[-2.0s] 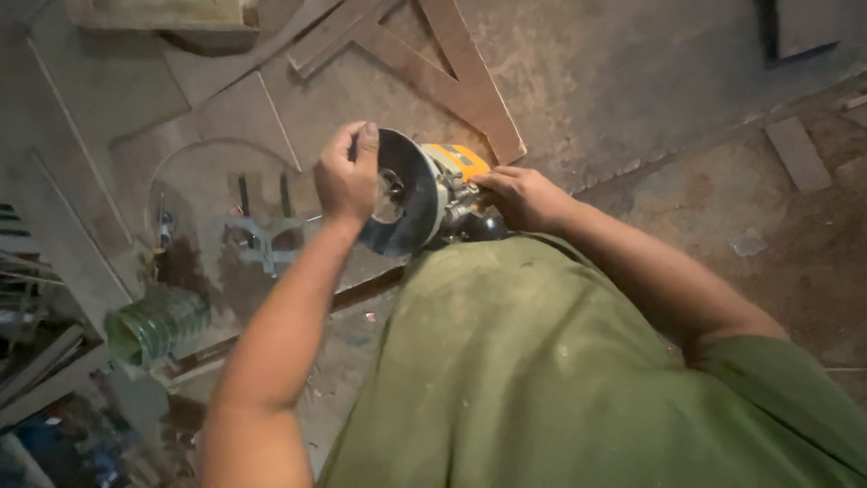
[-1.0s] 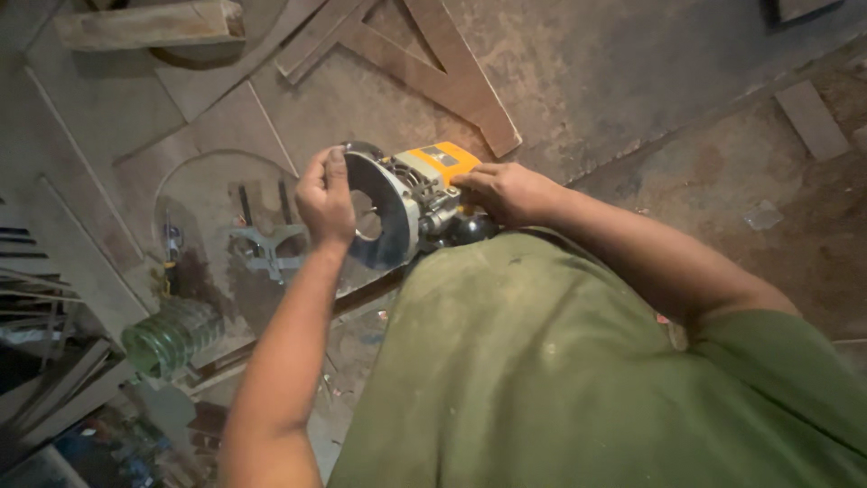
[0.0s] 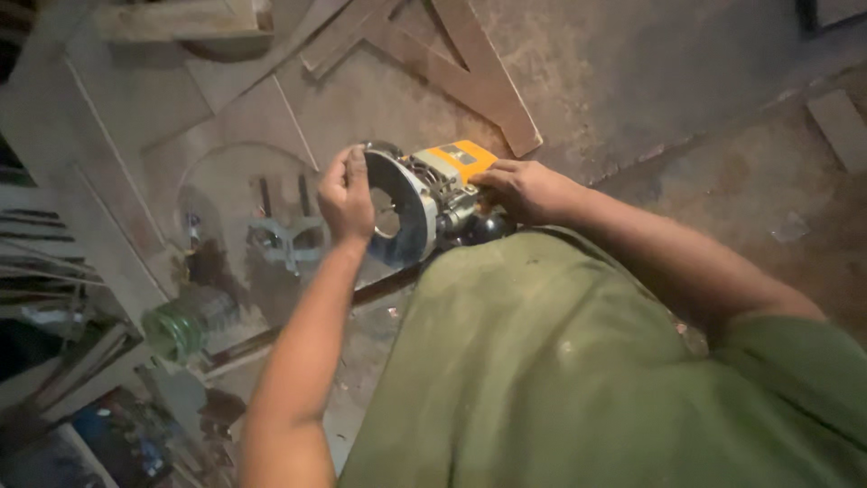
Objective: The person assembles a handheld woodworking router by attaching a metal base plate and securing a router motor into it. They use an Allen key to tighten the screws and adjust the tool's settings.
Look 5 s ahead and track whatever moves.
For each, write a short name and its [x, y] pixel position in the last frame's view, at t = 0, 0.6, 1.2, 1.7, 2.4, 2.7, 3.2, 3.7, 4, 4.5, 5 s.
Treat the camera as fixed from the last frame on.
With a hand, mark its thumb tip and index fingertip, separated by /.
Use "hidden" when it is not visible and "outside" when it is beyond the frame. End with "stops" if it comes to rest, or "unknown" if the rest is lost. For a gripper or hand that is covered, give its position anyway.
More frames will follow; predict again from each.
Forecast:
left hand: [356, 155]/[361, 151] [359, 154]/[361, 153] [356, 157]/[357, 154] [358, 155]/[360, 152] [358, 156]/[359, 155] [358, 158]/[361, 157] [352, 169]/[358, 164] stops

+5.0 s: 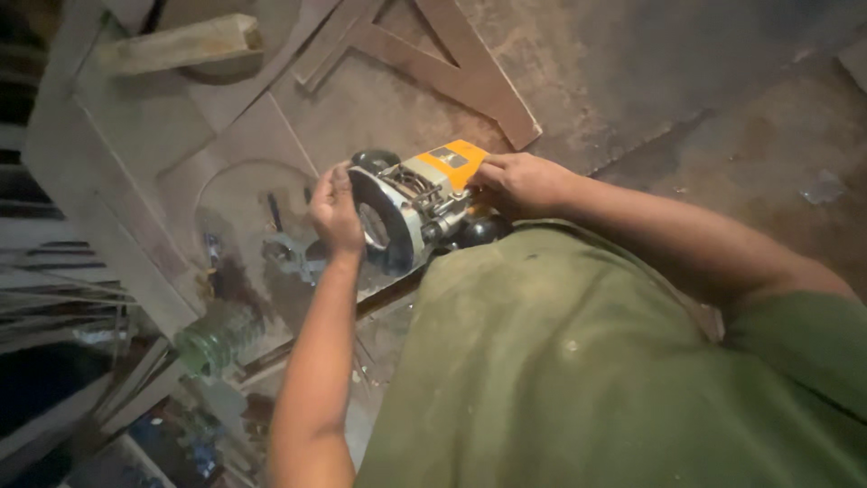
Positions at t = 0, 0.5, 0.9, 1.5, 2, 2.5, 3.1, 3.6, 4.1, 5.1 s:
yellow plunge router with round base: [417, 202] [417, 196] [422, 190] [429, 195] [445, 185] [441, 184] [439, 187] [437, 184] [433, 193] [446, 185]
left hand: [342, 169]/[352, 163] [339, 169]/[350, 162] [338, 170]/[352, 163] [341, 174]/[348, 161] [416, 273]/[456, 185] [405, 255]/[459, 186] [397, 257]/[454, 203] [391, 264]/[451, 200] [384, 265]/[451, 201] [475, 152]/[450, 113]
right hand: [481, 205]/[473, 184] [481, 210]/[472, 187] [482, 209]/[472, 184] [481, 208]/[474, 184] [487, 206]/[477, 181] [495, 207]/[468, 181] [483, 213]/[470, 187] [482, 209]/[469, 188] [481, 206]/[460, 196] [521, 168]/[516, 158]

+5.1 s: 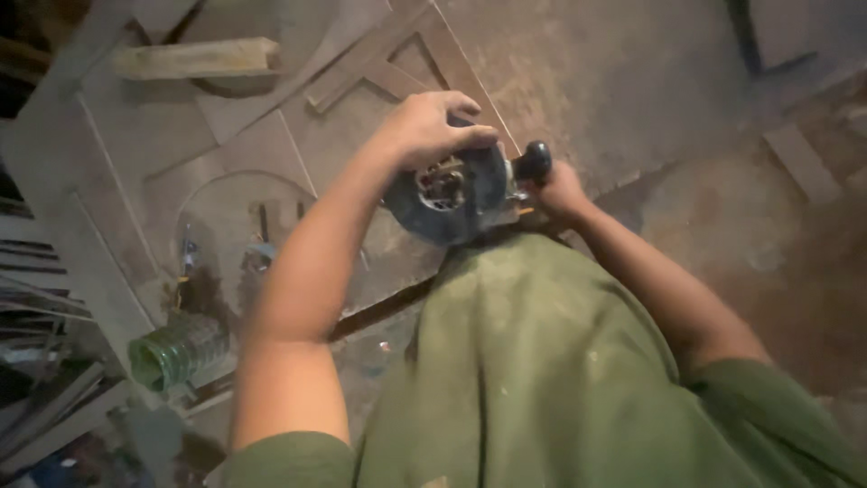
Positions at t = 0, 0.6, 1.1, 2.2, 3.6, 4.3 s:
yellow plunge router with round base: [458, 183] [440, 198] [432, 190] [450, 177] [477, 162] [476, 157]
left hand: [489, 137]/[470, 111] [436, 136]/[440, 135] [432, 129]/[430, 136] [425, 133]/[427, 134] [428, 126]/[427, 127] [429, 124]/[428, 125]
right hand: [523, 185]/[519, 176] [455, 126]/[451, 116] [449, 131]/[441, 118] [554, 120]/[546, 96] [523, 100]/[501, 61] [524, 87]/[528, 12]

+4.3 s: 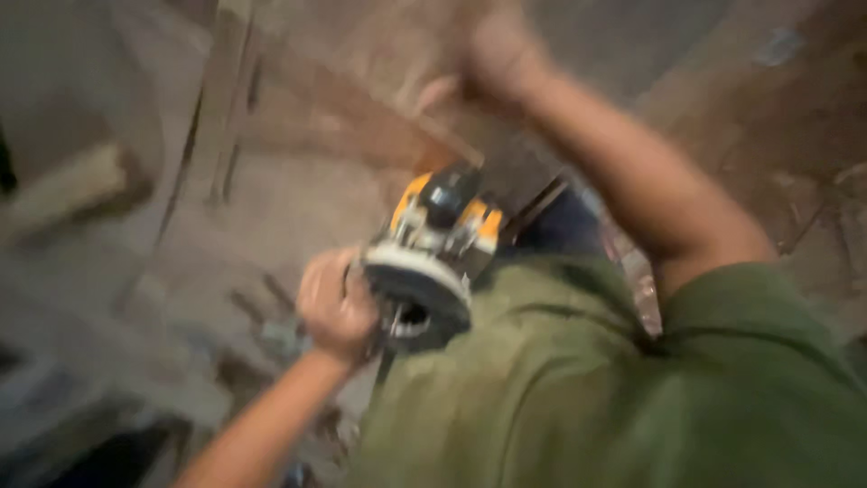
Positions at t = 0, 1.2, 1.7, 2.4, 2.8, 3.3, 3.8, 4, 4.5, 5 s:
yellow plunge router with round base: [428, 258] [432, 265] [434, 262] [422, 266] [427, 275] [407, 242] [373, 241] [332, 216] [323, 205] [323, 207]
left hand: [359, 257]/[358, 247] [365, 264]/[364, 254] [363, 260]/[359, 248] [365, 248]/[362, 237] [365, 257]/[363, 247] [331, 257]/[325, 246] [334, 279]/[358, 266] [279, 255]/[302, 234] [248, 250]/[270, 231] [248, 252]/[269, 237]
right hand: [438, 122]/[396, 32] [434, 135]/[396, 120] [434, 122]/[384, 91] [450, 111]/[414, 38] [462, 124]/[422, 54] [463, 151]/[448, 140] [374, 196]/[362, 170] [326, 170]/[344, 147] [296, 126]/[322, 115] [303, 128]/[324, 111]

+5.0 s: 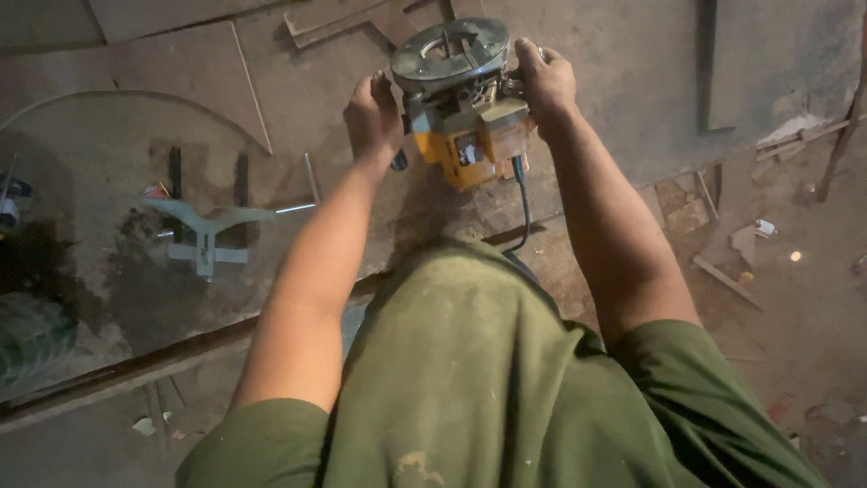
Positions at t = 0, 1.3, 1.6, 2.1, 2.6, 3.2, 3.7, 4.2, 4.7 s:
yellow plunge router with round base: [458, 104] [503, 158] [499, 158] [495, 161] [532, 123] [529, 92] [526, 84] [528, 125] [521, 122]
left hand: [380, 75]/[386, 89] [445, 117]/[432, 130] [436, 115]/[428, 132] [427, 112]/[423, 133] [493, 57]/[469, 91] [506, 47]/[487, 77] [488, 67]/[476, 83] stops
right hand: [523, 43]/[519, 56] [580, 114]/[546, 120] [546, 136]/[523, 124] [542, 142]/[526, 131] [593, 50]/[568, 64] [552, 46]/[543, 47] [553, 51]/[546, 47] [563, 146]/[542, 99] [560, 143]/[534, 103]

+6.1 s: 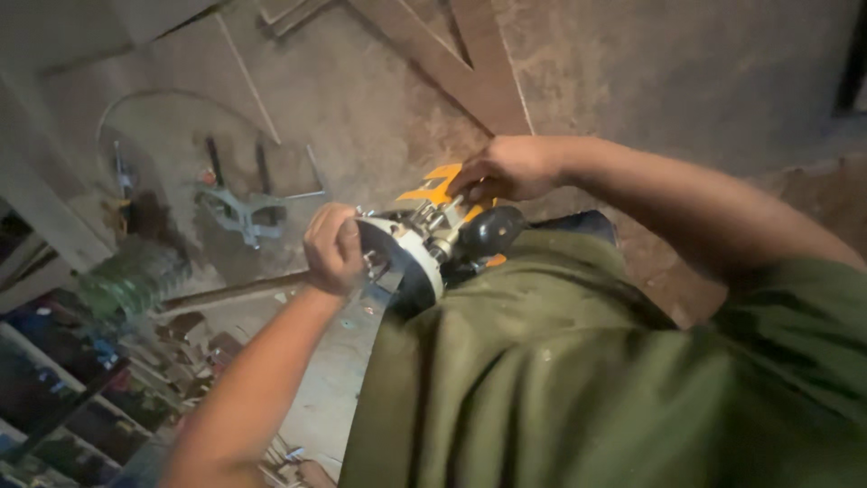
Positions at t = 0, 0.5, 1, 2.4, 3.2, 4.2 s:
yellow plunge router with round base: [433, 237] [425, 241] [428, 250] [425, 248] [425, 253] [452, 239]
left hand: [352, 217]/[354, 213] [344, 225]/[349, 217] [349, 222]/[353, 215] [348, 222]/[351, 219] [350, 222]/[351, 213] [416, 185]/[408, 173]
right hand: [474, 202]/[451, 194] [472, 210]/[451, 195] [468, 221]/[449, 207] [473, 215]/[460, 199] [469, 213]/[455, 199] [489, 181]/[483, 174]

